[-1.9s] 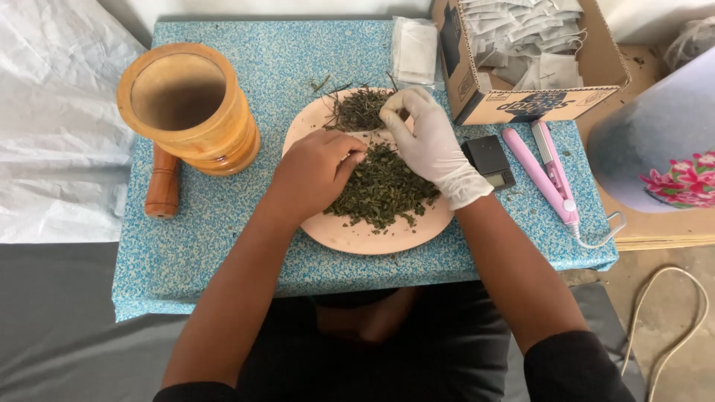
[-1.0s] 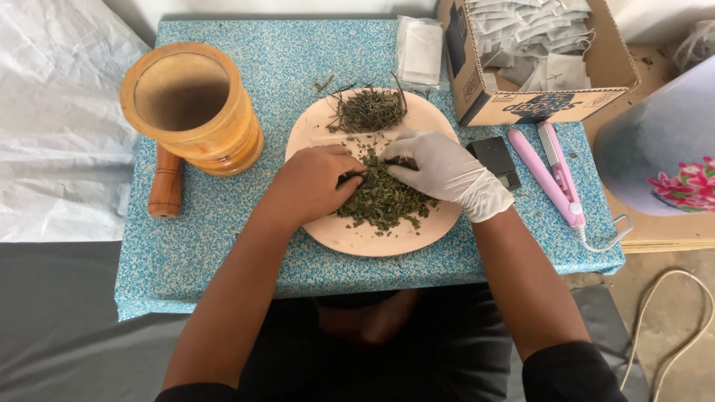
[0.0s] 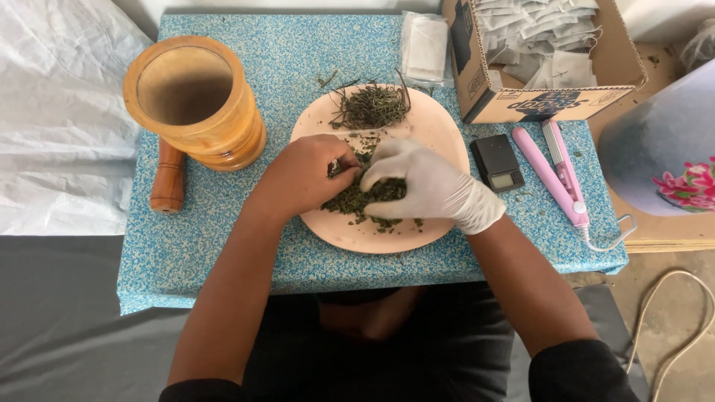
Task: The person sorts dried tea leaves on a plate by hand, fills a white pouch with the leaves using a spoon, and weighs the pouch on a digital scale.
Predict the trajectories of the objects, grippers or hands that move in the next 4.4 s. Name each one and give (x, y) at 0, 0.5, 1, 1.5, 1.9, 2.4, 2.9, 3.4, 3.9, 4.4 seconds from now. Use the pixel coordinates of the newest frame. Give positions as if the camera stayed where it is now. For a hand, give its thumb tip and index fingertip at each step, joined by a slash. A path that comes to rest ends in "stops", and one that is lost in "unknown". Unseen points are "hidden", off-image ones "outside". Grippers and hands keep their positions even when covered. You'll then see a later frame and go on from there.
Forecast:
left hand: (354, 167)/(354, 166) (355, 167)/(353, 169) (364, 171)/(367, 173) (365, 172)/(368, 173) (360, 165)/(362, 168) (361, 166)/(361, 170) (364, 180)/(359, 184) (325, 205)/(337, 168) (332, 189)/(337, 182) (342, 179)/(350, 160)
right hand: (362, 207)/(360, 188) (365, 204)/(366, 198) (373, 177)/(368, 172) (370, 172)/(367, 167) (380, 168)/(367, 151) (373, 168)/(369, 161) (386, 123)/(386, 115) (436, 191)/(417, 145) (425, 186)/(410, 169) (410, 168)/(382, 149)

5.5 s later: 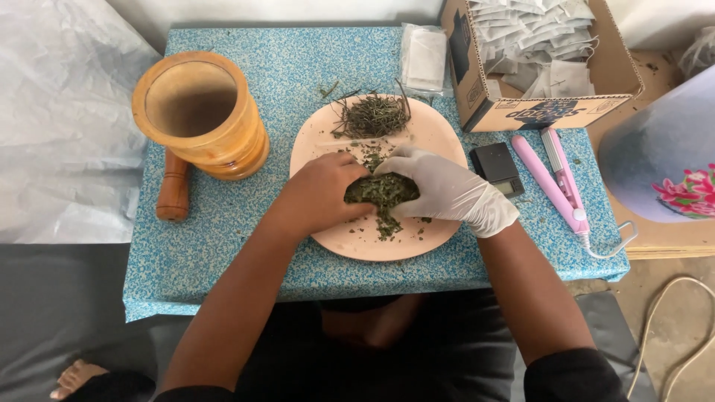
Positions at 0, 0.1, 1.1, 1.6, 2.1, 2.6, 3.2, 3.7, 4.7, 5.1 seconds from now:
left hand: (378, 208)/(367, 178) (375, 203)/(367, 180) (357, 186)/(360, 154) (351, 182)/(364, 153) (353, 182)/(364, 154) (353, 190)/(363, 173) (355, 176)/(367, 160) (357, 176)/(371, 152) (351, 210)/(369, 182) (338, 208)/(355, 178)
right hand: (391, 212)/(375, 171) (392, 204)/(378, 170) (405, 168)/(392, 155) (407, 165)/(390, 149) (397, 188)/(394, 181) (399, 172)/(392, 164) (399, 165)/(388, 152) (394, 179)/(379, 159) (398, 180)/(387, 156) (410, 202)/(387, 171)

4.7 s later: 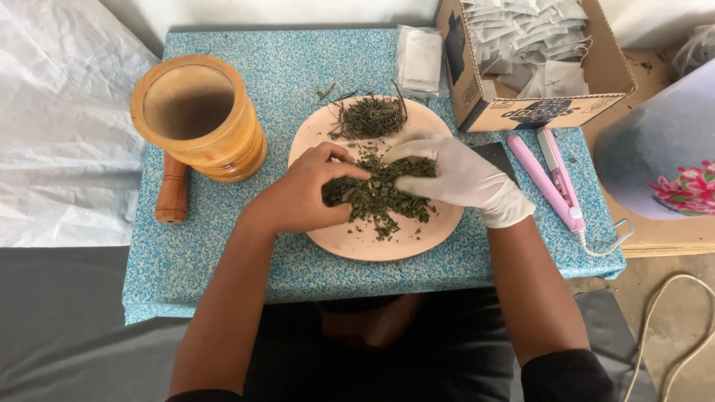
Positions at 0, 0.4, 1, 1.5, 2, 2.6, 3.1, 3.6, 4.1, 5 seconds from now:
left hand: (348, 211)/(365, 183) (335, 209)/(352, 180) (345, 186)/(351, 176) (353, 184)/(355, 189) (352, 190)/(354, 182) (359, 202)/(357, 178) (364, 176)/(372, 165) (318, 201)/(329, 174) (339, 193)/(349, 192) (362, 211)/(370, 210)
right hand: (394, 182)/(383, 157) (406, 203)/(383, 173) (394, 181)/(384, 159) (389, 178)/(379, 160) (367, 194)/(362, 178) (378, 188)/(373, 181) (385, 171)/(375, 155) (420, 189)/(395, 157) (409, 187)/(393, 168) (393, 194)/(378, 177)

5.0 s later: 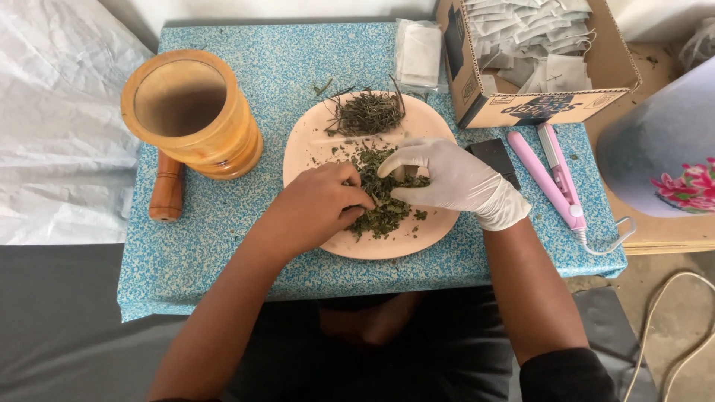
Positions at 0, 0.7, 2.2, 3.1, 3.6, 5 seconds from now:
left hand: (360, 209)/(367, 207) (372, 192)/(361, 195) (339, 190)/(353, 159) (334, 184)/(351, 165) (361, 184)/(364, 175) (342, 174)/(342, 172)
right hand: (391, 192)/(376, 174) (378, 193)/(372, 187) (380, 114)/(384, 107) (397, 186)/(393, 181) (384, 182)/(381, 179) (376, 167)/(364, 152)

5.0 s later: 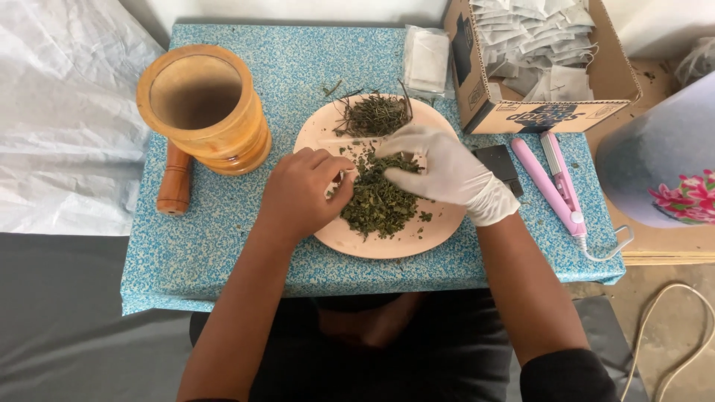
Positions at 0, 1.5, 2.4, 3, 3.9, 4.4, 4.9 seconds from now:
left hand: (352, 173)/(351, 171) (354, 174)/(354, 175) (357, 197)/(351, 168) (386, 226)/(370, 173) (350, 190)/(362, 172) (362, 199)/(379, 182) (368, 205)/(380, 188)
right hand: (386, 167)/(374, 152) (389, 184)/(386, 181) (406, 173)/(388, 157) (429, 174)/(408, 155) (398, 188)/(383, 172) (408, 198)/(397, 192) (401, 213)/(389, 204)

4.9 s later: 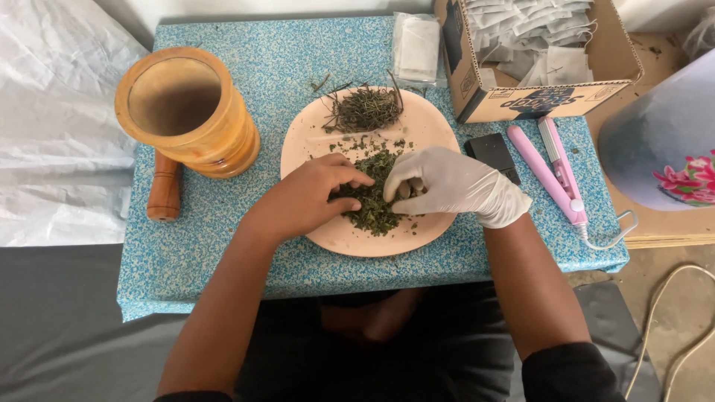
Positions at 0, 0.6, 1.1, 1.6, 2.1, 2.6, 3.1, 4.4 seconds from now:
clear plastic packet of white pouches: (416, 49) (416, 49) (416, 49) (416, 49) (416, 49) (409, 35) (400, 24) (338, 112)
left hand: (357, 203)/(369, 185) (366, 174)/(372, 165) (360, 167)/(369, 160) (365, 156)/(367, 155) (360, 153)/(355, 150) (359, 151)/(357, 148) (356, 149)/(359, 142) (343, 115)/(330, 79)
right hand: (391, 210)/(380, 201) (393, 219)/(381, 215) (392, 215)/(377, 210) (380, 115)/(381, 118) (361, 88)/(362, 88) (398, 64)/(408, 44) (411, 21)/(419, 19) (375, 110)/(359, 114)

